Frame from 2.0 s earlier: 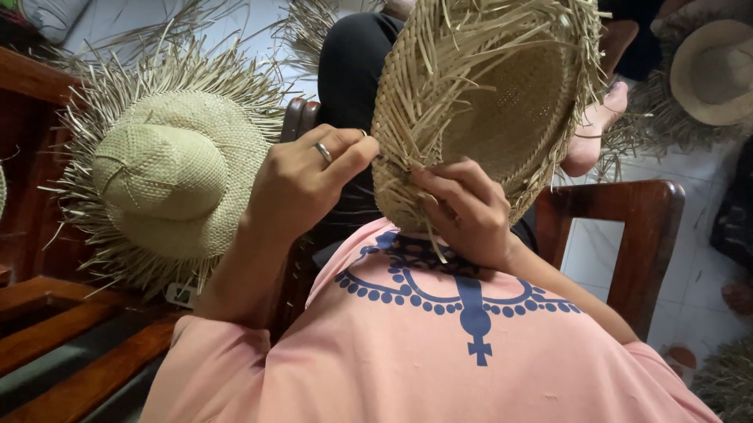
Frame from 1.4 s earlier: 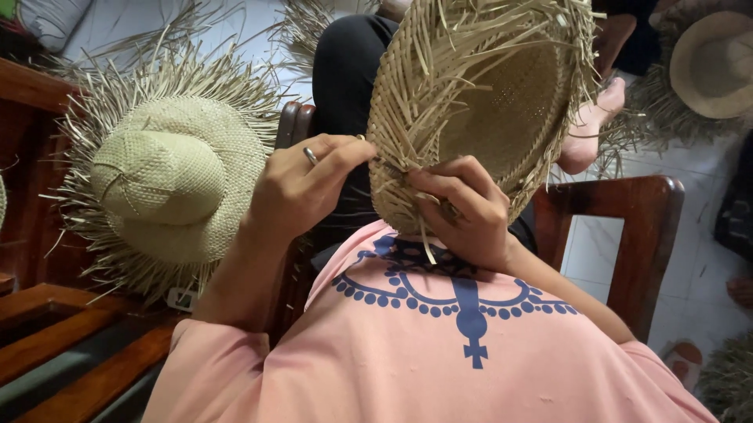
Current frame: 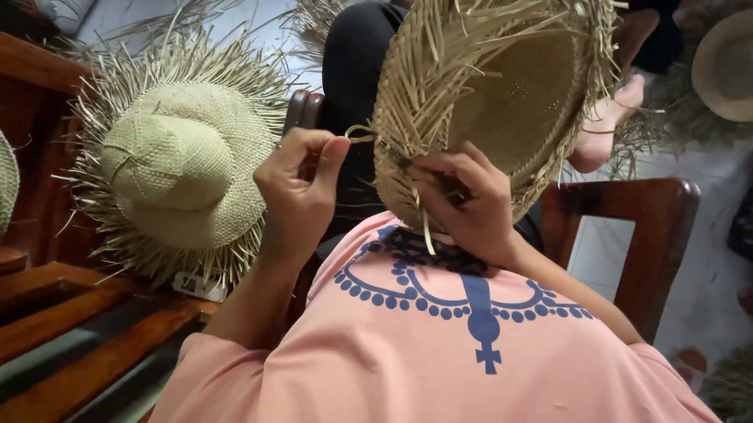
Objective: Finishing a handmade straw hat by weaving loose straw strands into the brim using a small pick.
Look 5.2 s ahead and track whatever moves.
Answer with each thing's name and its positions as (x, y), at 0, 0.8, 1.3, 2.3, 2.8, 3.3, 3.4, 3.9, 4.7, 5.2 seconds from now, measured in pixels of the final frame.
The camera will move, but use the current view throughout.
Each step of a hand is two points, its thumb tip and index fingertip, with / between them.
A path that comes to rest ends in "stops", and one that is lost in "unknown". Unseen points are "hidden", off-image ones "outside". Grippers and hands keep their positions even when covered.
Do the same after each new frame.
small metal pick with wooden handle: (414, 168) (412, 175) (436, 192) (450, 198) (474, 185) (510, 163) (533, 151) (477, 171) (435, 172) (431, 170)
left hand: (343, 136)/(343, 151) (375, 141)/(383, 148) (373, 141)/(382, 145) (362, 139)/(365, 124) (385, 144)/(387, 137) (396, 147)/(402, 155) (390, 143)/(397, 155) (380, 142)/(402, 144) (397, 157)/(404, 152) (399, 159)/(404, 157)
right hand: (417, 181)/(418, 161) (431, 183)/(419, 166) (456, 198)/(439, 186) (440, 218)/(443, 187) (419, 210)/(430, 158) (459, 149)/(465, 153) (497, 136)/(497, 137) (424, 159)/(438, 164) (442, 186)/(434, 164) (443, 188)/(433, 165)

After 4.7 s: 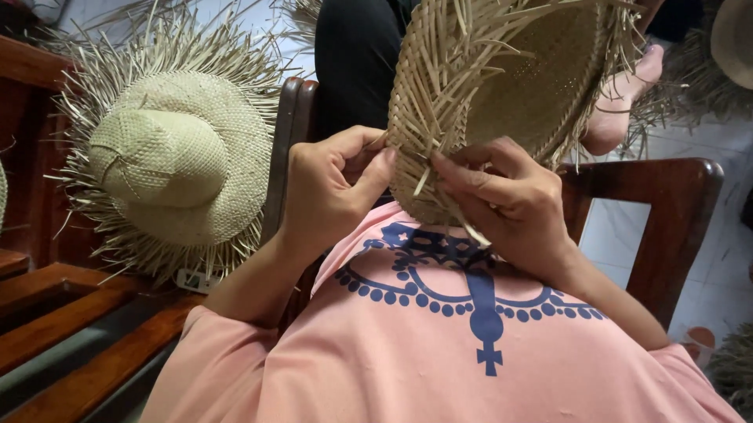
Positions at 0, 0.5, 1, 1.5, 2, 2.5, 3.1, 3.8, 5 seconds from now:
small metal pick with wooden handle: (438, 167) (433, 165) (429, 165) (426, 161) (423, 157) (418, 159) (422, 161) (426, 162) (425, 154)
left hand: (396, 152)/(403, 147) (398, 154)/(404, 151) (396, 148)/(404, 147) (391, 148)/(397, 145) (392, 135)/(407, 150) (381, 138)/(398, 145) (380, 140)/(399, 144) (390, 139)/(408, 151) (383, 140)/(395, 151)
right hand: (446, 182)/(437, 159) (448, 183)/(436, 160) (437, 185)/(435, 158) (433, 182)/(429, 157) (433, 173)/(422, 162) (435, 170)/(416, 154) (435, 175)/(418, 156) (434, 174)/(424, 163) (444, 173)/(437, 150)

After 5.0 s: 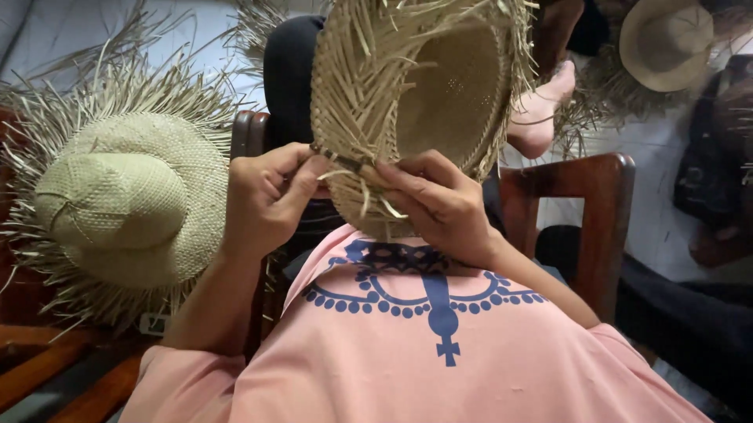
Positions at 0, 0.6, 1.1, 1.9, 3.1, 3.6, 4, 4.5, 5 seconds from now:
unfinished woven straw hat: (419, 100) (414, 98) (408, 105) (415, 103) (405, 104) (409, 91) (406, 97) (400, 95) (399, 97)
small metal pick with wooden handle: (365, 170) (363, 175) (354, 179) (359, 176) (353, 176) (332, 160) (340, 171) (345, 175) (358, 187)
left hand: (325, 161)/(338, 170) (292, 155)/(307, 177) (296, 174)/(315, 183) (303, 156)/(301, 151) (288, 139)/(307, 145) (311, 153)/(303, 147) (300, 138)/(308, 134) (275, 127)/(284, 121) (277, 128)/(282, 108)
right hand: (385, 185)/(375, 166) (375, 188)/(382, 179) (368, 193)/(369, 175) (374, 190)/(373, 172) (369, 191)/(369, 170) (341, 178)/(346, 151) (364, 181)/(351, 166) (379, 203)/(345, 167) (387, 210)/(351, 176)

